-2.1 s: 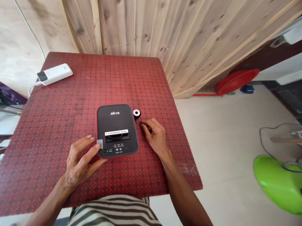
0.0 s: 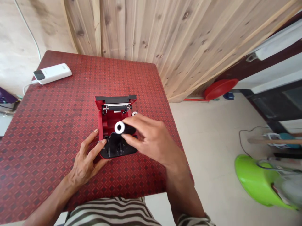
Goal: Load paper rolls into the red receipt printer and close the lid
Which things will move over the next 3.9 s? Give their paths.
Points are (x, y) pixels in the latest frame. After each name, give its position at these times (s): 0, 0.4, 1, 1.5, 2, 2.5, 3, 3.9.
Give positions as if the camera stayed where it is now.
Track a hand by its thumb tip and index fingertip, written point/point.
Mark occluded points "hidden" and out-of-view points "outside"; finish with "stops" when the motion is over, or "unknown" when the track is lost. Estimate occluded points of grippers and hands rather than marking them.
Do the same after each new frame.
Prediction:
black paper roll with bluish tail: (124, 128) (143, 137) (140, 138) stops
black paper roll with white end: (135, 114) (135, 114) (135, 116) (119, 128) (114, 125) (114, 125) (116, 126) hidden
left hand: (106, 155)/(104, 141) (107, 153)/(104, 141) (105, 153)/(104, 140) (106, 155)/(104, 141) (106, 155)/(104, 141) (104, 155)/(103, 141) (106, 147)/(93, 114) (113, 154)/(115, 134)
right hand: (125, 133)/(121, 126) (142, 142)/(140, 134) (134, 120)/(131, 112) (125, 132)/(118, 127) (114, 124)/(113, 127) (117, 140)/(112, 139) (121, 133)/(118, 138) (132, 146)/(123, 145)

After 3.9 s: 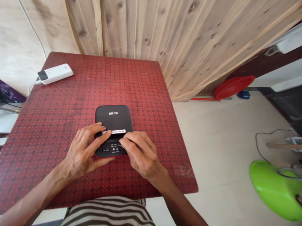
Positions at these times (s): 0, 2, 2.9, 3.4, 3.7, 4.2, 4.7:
black paper roll with bluish tail: (139, 138) (139, 138) (139, 138) (139, 138) (139, 138) (147, 136) (108, 125)
black paper roll with white end: hidden (113, 126) (116, 124) (139, 116) stops
left hand: (110, 153)/(110, 133) (105, 155)/(97, 140) (106, 154)/(95, 136) (108, 151)/(99, 132) stops

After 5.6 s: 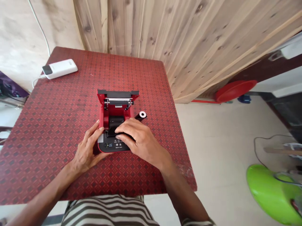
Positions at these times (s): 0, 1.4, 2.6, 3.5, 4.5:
black paper roll with bluish tail: (116, 123) hidden hidden (117, 124) (140, 125)
left hand: (110, 150)/(102, 129) (114, 151)/(116, 129) (105, 148)/(102, 137) (106, 149)/(101, 138) (106, 149)/(101, 135)
right hand: (117, 135)/(114, 136) (117, 146)/(118, 142) (137, 126)/(138, 135) (139, 125)/(134, 124) (136, 131)/(136, 121)

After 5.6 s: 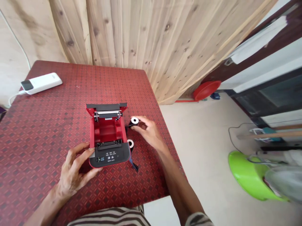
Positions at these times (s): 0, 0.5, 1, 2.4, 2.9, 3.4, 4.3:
black paper roll with white end: (134, 121) (104, 134) (104, 133) hidden hidden hidden (108, 134)
left hand: (98, 162)/(92, 149) (98, 165)/(92, 150) (99, 164)/(92, 149) (108, 166)/(108, 140) (107, 167)/(102, 144) (102, 166)/(93, 153) (100, 163)/(92, 151)
right hand: (132, 127)/(131, 119) (110, 133)/(106, 135) (108, 129)/(103, 131) (112, 159)/(104, 156) unknown

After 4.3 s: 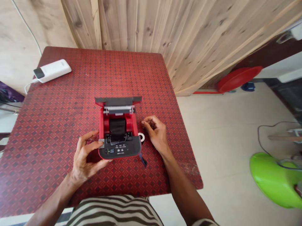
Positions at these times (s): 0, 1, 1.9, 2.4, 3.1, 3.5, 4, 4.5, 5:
black paper roll with bluish tail: (141, 138) (141, 138) (141, 138) (152, 141) (114, 127) (115, 126) (115, 130) hidden hidden
black paper roll with white end: (118, 127) (111, 125) (139, 117) stops
left hand: (108, 155)/(100, 144) (107, 155)/(100, 144) (108, 153)/(101, 142) (108, 154)/(100, 143) (107, 156)/(101, 144) (107, 156)/(101, 144) (106, 157)/(92, 132) (117, 160)/(112, 123) (116, 154)/(117, 136)
right hand: (143, 122)/(144, 125) (117, 128)/(113, 127) (146, 129)/(145, 121) (149, 144)/(146, 135) (117, 124)/(114, 128) (119, 124)/(112, 126) (121, 144)/(116, 145) (125, 153)/(121, 148) (147, 137)/(143, 131)

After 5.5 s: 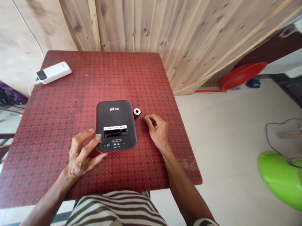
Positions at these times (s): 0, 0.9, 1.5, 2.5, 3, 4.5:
black paper roll with bluish tail: hidden (114, 122) (111, 122) (139, 137) stops
black paper roll with white end: (137, 113) (137, 113) (137, 113) (137, 113) (141, 111) (113, 122)
left hand: (105, 149)/(99, 138) (105, 148)/(99, 137) (105, 150)/(98, 135) (112, 149)/(100, 127) (111, 148)/(99, 127) (99, 150)/(85, 117)
right hand: (146, 117)/(144, 121) (145, 118)/(143, 121) (112, 120)/(111, 121) (144, 139)/(141, 124) (140, 117)/(139, 109) (116, 133)/(113, 138)

